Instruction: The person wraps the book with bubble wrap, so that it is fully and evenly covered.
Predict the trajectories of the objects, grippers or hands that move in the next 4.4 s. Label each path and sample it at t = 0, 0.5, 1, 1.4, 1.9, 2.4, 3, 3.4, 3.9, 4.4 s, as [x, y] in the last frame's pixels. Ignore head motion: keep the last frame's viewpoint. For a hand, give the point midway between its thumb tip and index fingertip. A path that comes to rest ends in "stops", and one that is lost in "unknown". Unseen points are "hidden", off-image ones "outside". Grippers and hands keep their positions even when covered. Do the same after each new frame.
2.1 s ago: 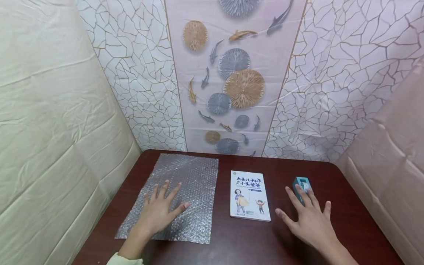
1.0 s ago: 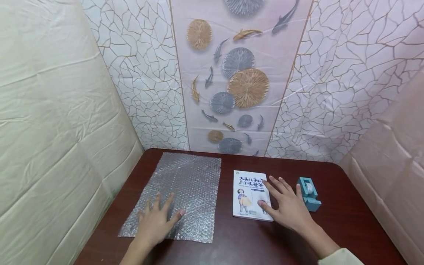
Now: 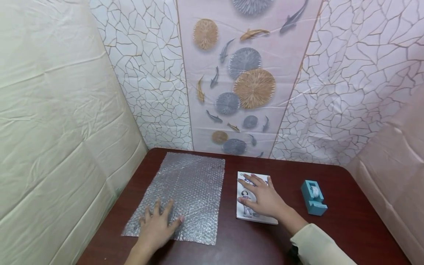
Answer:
left hand: [182, 206] [181, 208] [180, 212] [180, 215] [180, 215] [180, 216] [179, 216] [178, 214] [175, 213] [172, 213]
right hand: [242, 188] [233, 187] [226, 187] [222, 189] [219, 187] [218, 185] [216, 184] [216, 187] [216, 190] [217, 191]

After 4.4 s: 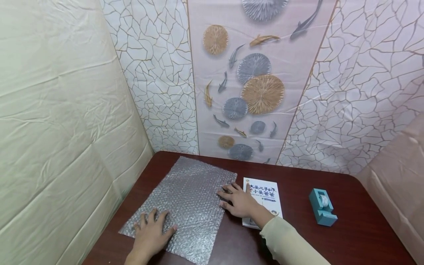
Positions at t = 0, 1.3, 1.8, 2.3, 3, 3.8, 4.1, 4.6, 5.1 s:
clear bubble wrap sheet: [187, 203] [184, 205] [183, 205] [183, 205] [182, 207] [182, 209] stops
left hand: [177, 217] [169, 215] [166, 213] [164, 213] [162, 213] [161, 213] [161, 211] [169, 202] [182, 197]
right hand: [222, 197] [222, 201] [221, 203] [220, 205] [221, 207] [221, 209] [221, 210] [234, 206] [252, 205]

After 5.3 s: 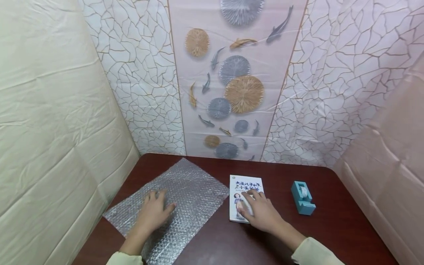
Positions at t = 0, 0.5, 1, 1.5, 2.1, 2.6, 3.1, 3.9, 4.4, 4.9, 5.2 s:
left hand: [175, 195] [190, 191] [205, 194] [222, 202] [234, 207] [238, 208] [239, 205] [242, 200] [245, 196] [237, 197] [235, 196]
right hand: [244, 199] [258, 199] [264, 201] [265, 203] [266, 204] [265, 205] [265, 205] [265, 202] [266, 195] [270, 191] [270, 190]

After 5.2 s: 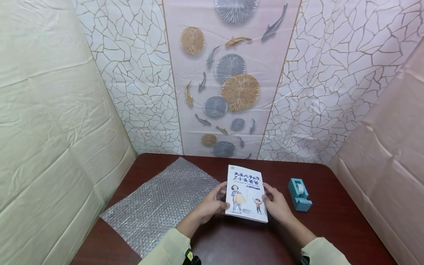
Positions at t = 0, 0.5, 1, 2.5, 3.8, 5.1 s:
white illustrated children's book: [246, 193] [242, 195] [238, 196] [223, 197] [206, 197] [189, 197]
left hand: [233, 194] [231, 196] [226, 195] [212, 195] [195, 195] [179, 194]
right hand: [266, 188] [263, 188] [259, 190] [245, 192] [227, 193] [212, 194]

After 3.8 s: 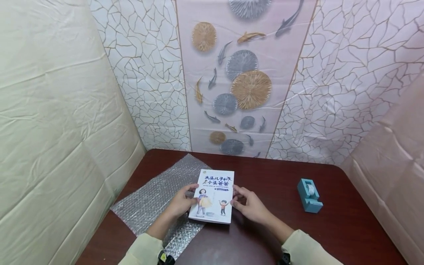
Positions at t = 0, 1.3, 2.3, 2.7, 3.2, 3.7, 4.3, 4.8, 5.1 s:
white illustrated children's book: [213, 195] [197, 194] [191, 195] [186, 195] [182, 194] stops
left hand: [203, 192] [187, 191] [180, 192] [176, 192] [171, 191] stops
right hand: [235, 192] [220, 192] [213, 192] [208, 193] [204, 192] [203, 193] [202, 195] [201, 196] [198, 199]

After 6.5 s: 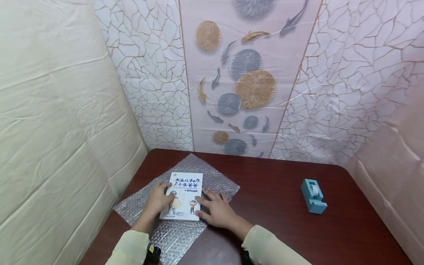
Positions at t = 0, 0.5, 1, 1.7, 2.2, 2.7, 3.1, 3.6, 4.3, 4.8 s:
left hand: [177, 188] [179, 178] [179, 171] [178, 168] [180, 168] [182, 168] [184, 168] [182, 170] [182, 178] [182, 180]

